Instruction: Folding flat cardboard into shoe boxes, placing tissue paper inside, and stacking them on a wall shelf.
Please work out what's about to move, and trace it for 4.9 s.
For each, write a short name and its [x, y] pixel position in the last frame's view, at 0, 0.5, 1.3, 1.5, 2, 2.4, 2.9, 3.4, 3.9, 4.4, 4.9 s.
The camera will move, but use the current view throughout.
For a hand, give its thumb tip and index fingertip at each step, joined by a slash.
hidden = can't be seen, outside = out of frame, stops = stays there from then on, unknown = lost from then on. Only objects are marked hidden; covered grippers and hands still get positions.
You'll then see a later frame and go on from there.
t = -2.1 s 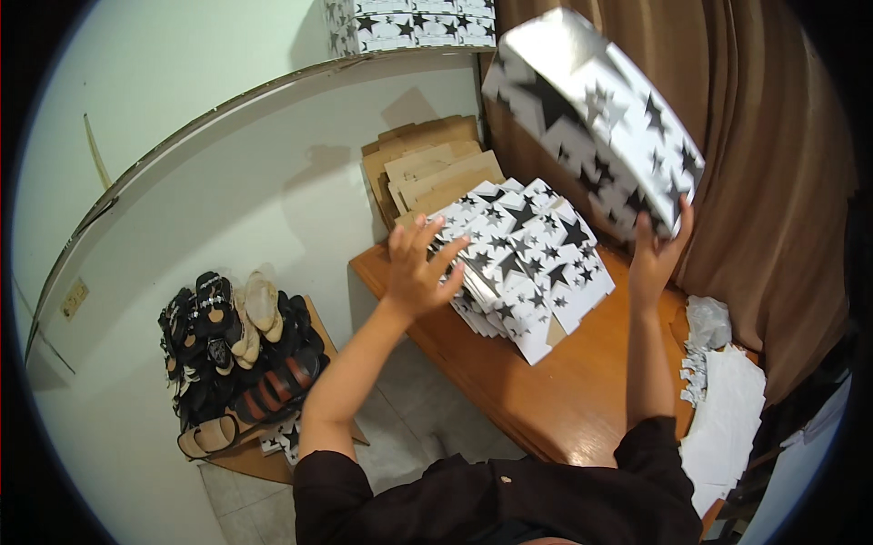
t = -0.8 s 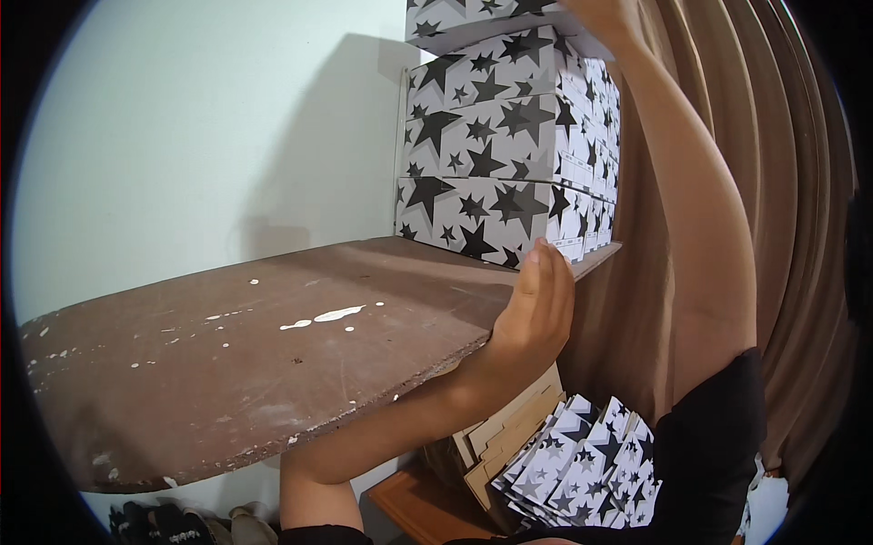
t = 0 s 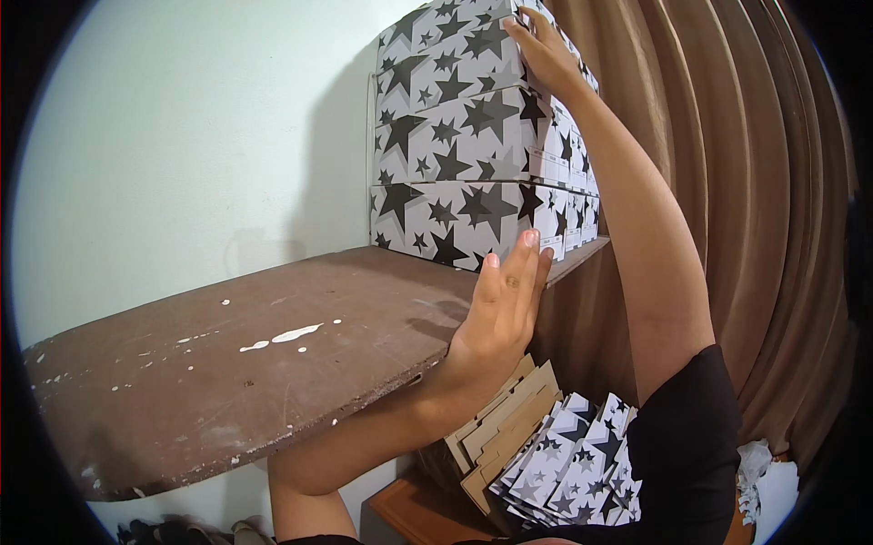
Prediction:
star-patterned folding cardboard shoe box: [607, 456] [607, 456] [607, 456] [607, 456] [622, 487] [649, 492] [681, 514] [705, 528] [722, 524] [697, 539] outside
left hand: [521, 307]/[539, 252] [562, 370]/[585, 327] outside outside/[602, 530] [604, 531]/[602, 523] [647, 501]/[643, 499] [645, 505]/[645, 505] outside/[702, 520] [705, 543]/[705, 534] [688, 499]/[684, 498] [624, 531]/[624, 533]
right hand: [508, 26]/[524, 14] [578, 359]/[588, 340] outside outside outside outside [755, 525]/[746, 519] [734, 538]/[730, 534] unknown

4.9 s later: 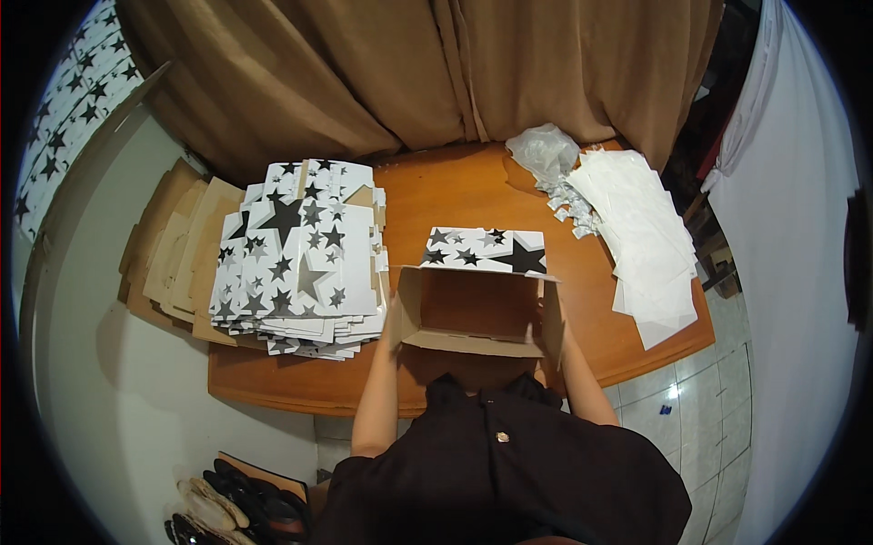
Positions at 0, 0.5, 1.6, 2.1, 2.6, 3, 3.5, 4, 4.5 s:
star-patterned folding cardboard shoe box: [477, 297] [485, 294] [487, 296] [494, 302] [494, 315] stops
left hand: [383, 290]/[404, 286] [385, 268]/[407, 262] [370, 266]/[377, 261] [467, 246]/[461, 221] [477, 345]/[474, 316] unknown
right hand: [555, 292]/[543, 290] [564, 254]/[554, 245] [580, 283]/[594, 259] [565, 326]/[570, 283] [572, 327]/[574, 309] [572, 301]/[550, 310] [547, 319]/[553, 315] [545, 338]/[559, 295] [552, 341]/[546, 332]

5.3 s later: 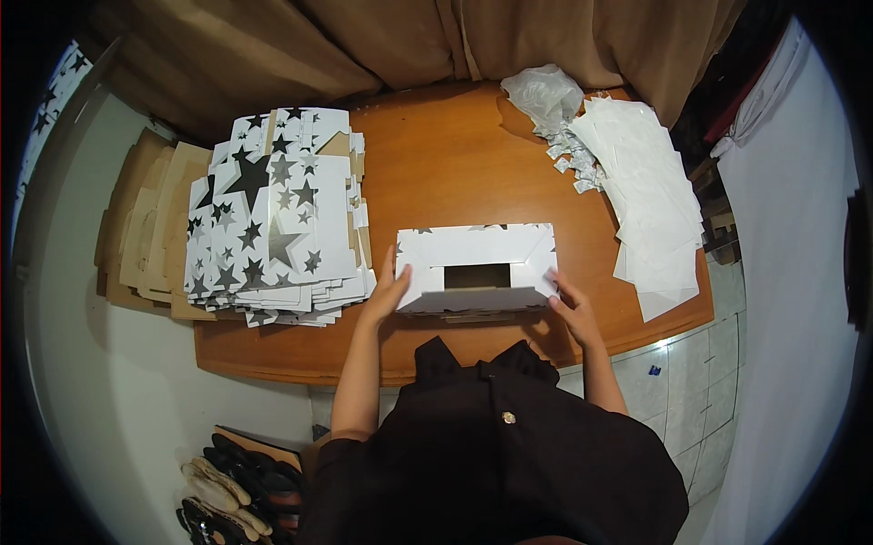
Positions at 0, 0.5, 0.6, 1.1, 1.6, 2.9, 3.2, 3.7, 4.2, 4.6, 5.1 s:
star-patterned folding cardboard shoe box: [477, 272] [475, 272] [476, 272] [448, 238] [488, 230] [491, 239] [495, 237] [491, 242] [497, 233] [502, 237] [520, 229]
left hand: [416, 274]/[390, 247] [429, 291]/[402, 256] [427, 291]/[402, 257] [390, 276]/[362, 249] [505, 310]/[502, 279] [423, 271]/[423, 236] [427, 271]/[439, 238] [466, 296]/[472, 270] [480, 251]/[482, 244] [497, 311]/[502, 296] [512, 301]/[513, 288]
right hand: [545, 304]/[544, 282] [541, 287]/[560, 256] [541, 287]/[559, 257] [525, 276]/[536, 247] [558, 260]/[580, 231] [561, 267]/[556, 233] [554, 248]/[546, 225] [520, 298]/[521, 292] [506, 295]/[506, 271] [521, 325]/[528, 296] [635, 252]/[650, 233]

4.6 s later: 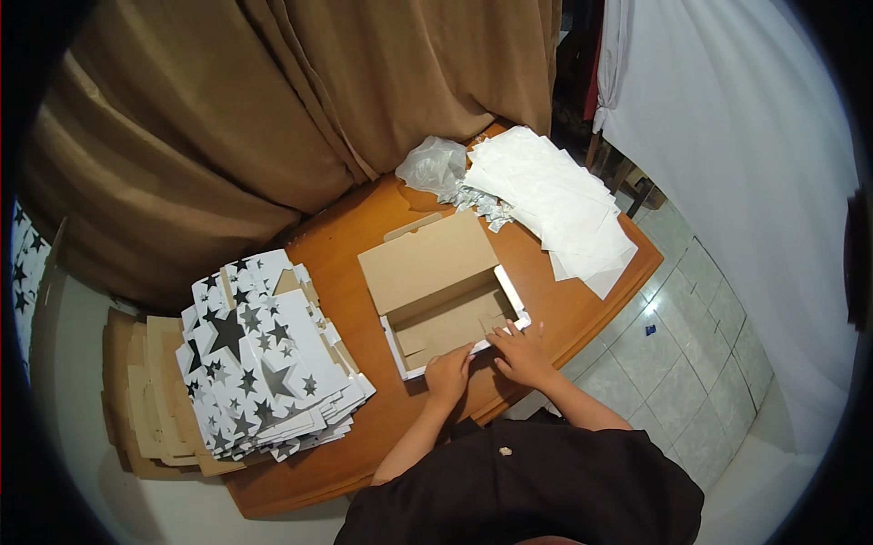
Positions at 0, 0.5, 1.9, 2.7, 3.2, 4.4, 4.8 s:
star-patterned folding cardboard shoe box: [445, 302] [449, 294] [449, 274] stops
white tissue paper sheet: [566, 218] [561, 211] [563, 243] [498, 209] [420, 224] [474, 305] [461, 306]
left hand: [473, 360]/[471, 347] [481, 346]/[477, 337] [526, 279]/[499, 232] [437, 179]/[433, 189] [347, 188]/[345, 205] [466, 322]/[469, 310] [477, 323]/[476, 309]
right hand: [499, 361]/[491, 337] [563, 253]/[568, 232] [583, 246]/[576, 246] [570, 183]/[552, 177] [460, 171]/[461, 172] [528, 293]/[514, 291] [512, 316]/[506, 311]

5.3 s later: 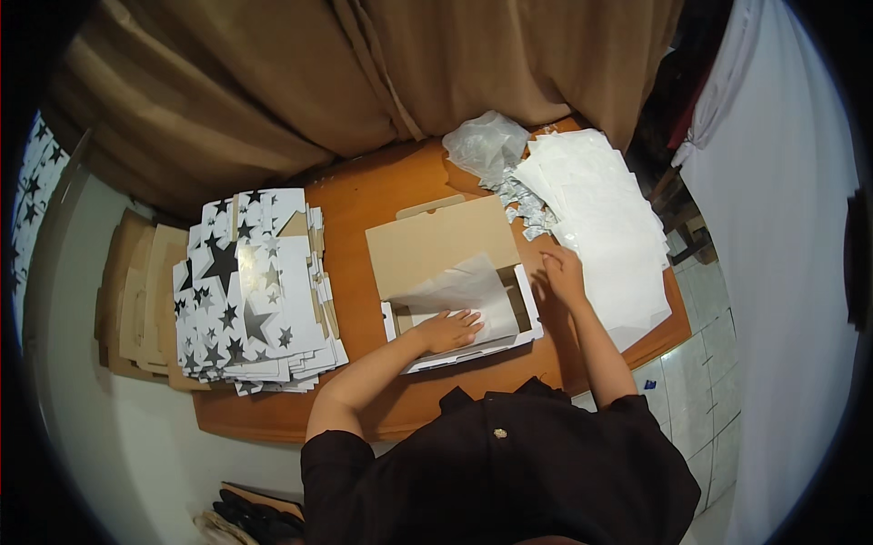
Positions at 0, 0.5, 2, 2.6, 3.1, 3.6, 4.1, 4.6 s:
white tissue paper sheet: [461, 305] [451, 312] [462, 311] [460, 313] stops
small silica gel packet: hidden [532, 246] hidden [478, 316] [478, 310] [457, 322] stops
left hand: [472, 341]/[479, 325] [438, 358]/[438, 351] [444, 350]/[445, 345] [445, 306]/[440, 263] [442, 318]/[445, 315] [443, 343]/[442, 338] [426, 370]/[424, 348] [426, 363]/[430, 350]
right hand: [542, 261]/[538, 256] [535, 257]/[536, 250] [496, 332]/[497, 332] [486, 311]/[484, 308] [486, 310]/[481, 306] [477, 304]/[473, 296] [540, 267]/[537, 250] [516, 260]/[518, 241]

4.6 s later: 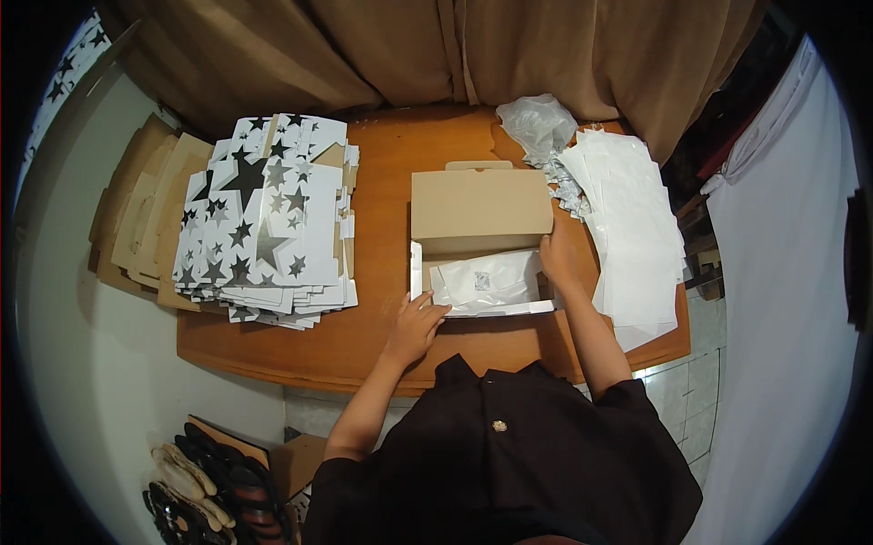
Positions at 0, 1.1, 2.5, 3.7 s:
star-patterned folding cardboard shoe box: [483, 248] [480, 277] [484, 275] [485, 267]
left hand: [441, 321]/[448, 308] [476, 334]/[483, 330] [459, 321]/[454, 308] [467, 314]/[461, 304]
right hand: [550, 238]/[554, 220] [522, 316]/[536, 281] [519, 314]/[522, 303] [498, 316]/[500, 306]

